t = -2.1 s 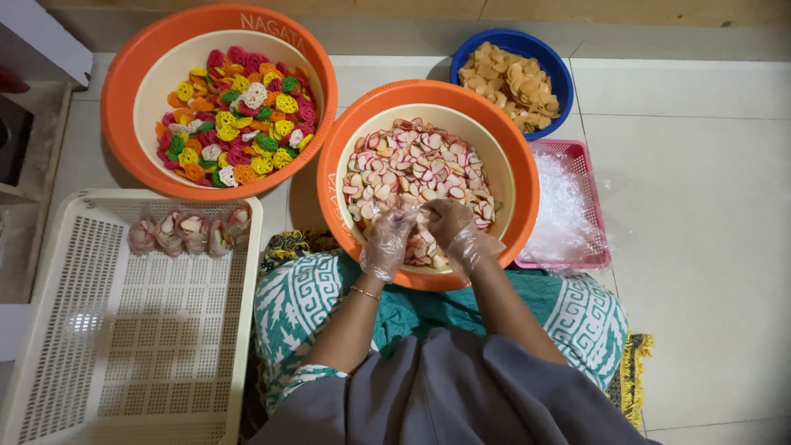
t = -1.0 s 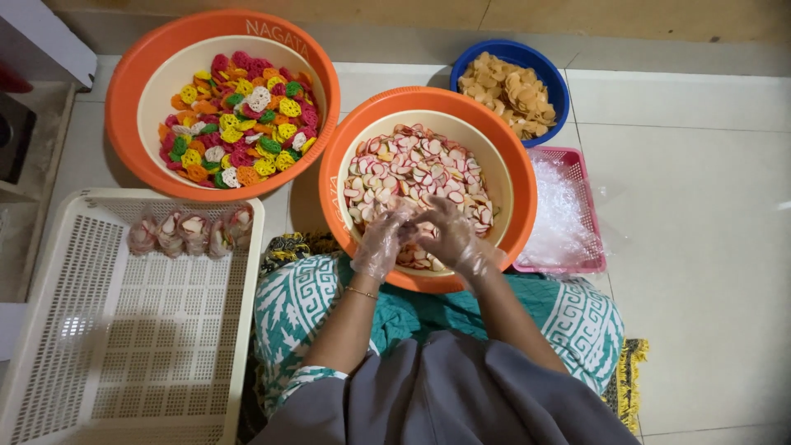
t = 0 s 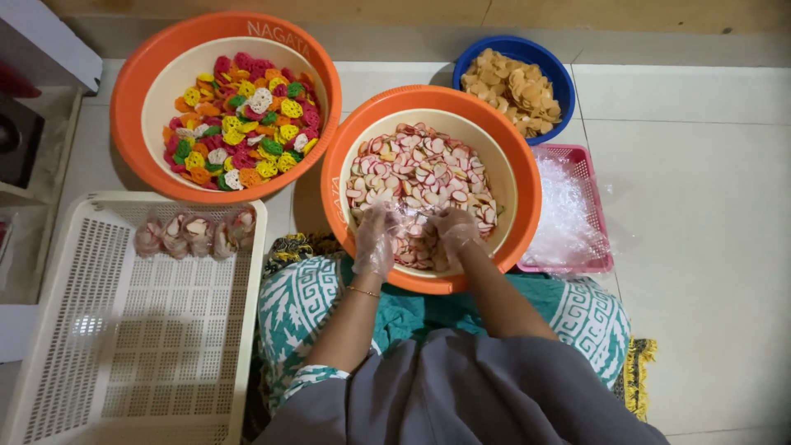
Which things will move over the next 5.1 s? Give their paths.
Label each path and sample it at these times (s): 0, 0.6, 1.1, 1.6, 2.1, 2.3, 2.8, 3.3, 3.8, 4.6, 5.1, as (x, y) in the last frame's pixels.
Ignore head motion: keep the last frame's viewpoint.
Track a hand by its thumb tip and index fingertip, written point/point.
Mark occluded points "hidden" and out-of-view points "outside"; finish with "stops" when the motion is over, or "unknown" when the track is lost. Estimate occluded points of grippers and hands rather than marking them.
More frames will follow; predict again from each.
small clear plastic bag: (414, 224) (415, 209) (401, 208) (401, 208) (393, 203) (393, 198) (394, 198) (396, 200) (399, 201) (397, 199) (392, 198)
left hand: (382, 205)/(382, 213) (401, 208)/(396, 199) (418, 207)/(426, 206) (377, 194)/(392, 198) (368, 185)/(385, 197) (365, 188)/(382, 200) (365, 190)/(381, 200) (369, 194)/(385, 205) (374, 193)/(393, 202) (375, 193)/(391, 200) (369, 193)/(382, 204)
right hand: (427, 219)/(435, 218) (440, 196)/(442, 195) (415, 212)/(419, 214) (407, 216)/(409, 215) (429, 256)/(444, 231) (433, 263)/(438, 238) (415, 265)/(420, 256) (447, 210)/(448, 207) (414, 185)/(416, 178) (429, 161)/(425, 153) (426, 238)/(445, 218)

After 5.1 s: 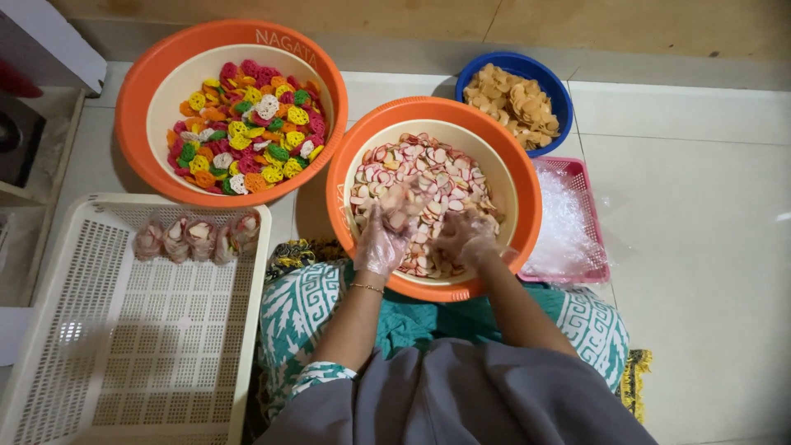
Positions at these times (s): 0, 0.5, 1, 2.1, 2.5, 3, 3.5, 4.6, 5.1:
handful of red-rimmed white crackers: hidden hidden hidden hidden hidden hidden hidden (429, 255) (455, 171)
right hand: (429, 246)/(448, 226) (422, 240)/(427, 244) (451, 183)/(458, 170) (415, 185)/(413, 175) (418, 179)/(409, 174) (410, 180)/(406, 175) (417, 176)/(411, 166) (426, 249)/(424, 250) (432, 174)/(444, 166)

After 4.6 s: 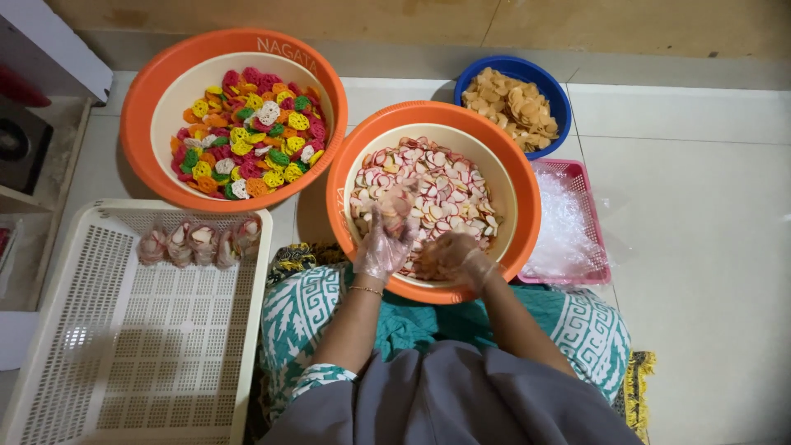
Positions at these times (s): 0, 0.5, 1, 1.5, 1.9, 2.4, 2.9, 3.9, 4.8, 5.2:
handful of red-rimmed white crackers: (430, 258) (453, 175) (436, 186) (426, 183) (426, 187) (430, 179) hidden hidden hidden hidden
right hand: (427, 253)/(424, 254) (431, 178)/(443, 170) (427, 191)/(423, 181) (415, 192)/(411, 177) (416, 197)/(407, 184) (419, 187)/(417, 175) (418, 180)/(413, 173) (423, 212)/(427, 216) (416, 225)/(399, 206) (436, 199)/(443, 182)

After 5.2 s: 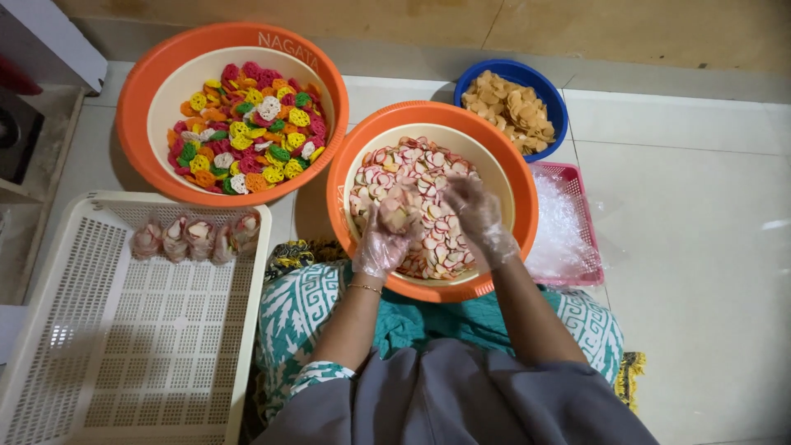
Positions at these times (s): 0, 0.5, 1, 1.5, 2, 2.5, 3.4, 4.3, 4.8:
right hand: (436, 197)/(443, 180) (411, 275)/(419, 253) (438, 240)/(432, 242) (436, 180)/(436, 181) (422, 181)/(420, 179) (418, 186)/(419, 179) (407, 269)/(417, 250) (420, 253)/(428, 259) (445, 171)/(451, 172)

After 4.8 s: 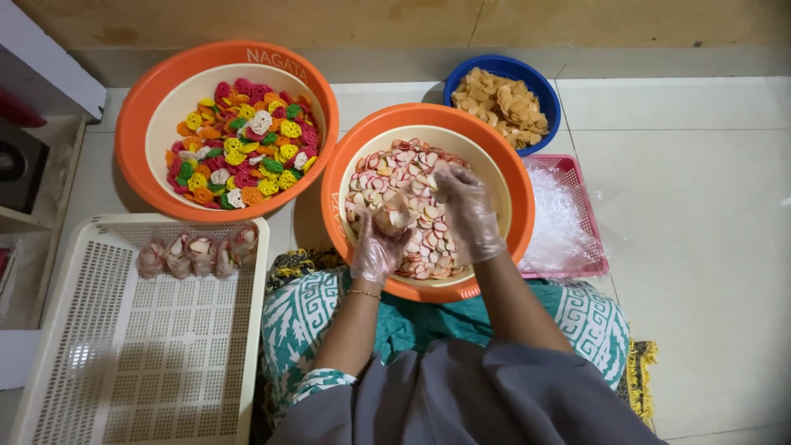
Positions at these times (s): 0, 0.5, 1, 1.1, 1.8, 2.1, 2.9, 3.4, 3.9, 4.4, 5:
right hand: (435, 172)/(441, 172) (409, 180)/(421, 178) (400, 199)/(405, 196) (404, 191)/(404, 189) (405, 264)/(412, 249) (414, 258)/(412, 255) (412, 246)/(412, 243) (417, 182)/(421, 182) (397, 187)/(400, 175) (403, 236)/(408, 231) (401, 255)/(407, 254)

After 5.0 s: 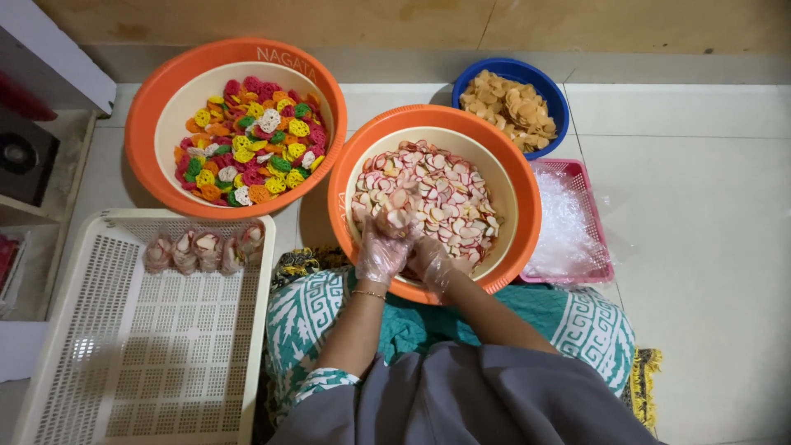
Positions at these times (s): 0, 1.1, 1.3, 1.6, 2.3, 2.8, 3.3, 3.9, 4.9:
right hand: (407, 257)/(413, 256) (422, 190)/(428, 187) (407, 191)/(411, 189) (411, 196)/(413, 189) (416, 198)/(414, 191) (427, 181)/(426, 176) (429, 265)/(431, 259) (433, 190)/(448, 188) (417, 208)/(419, 209)

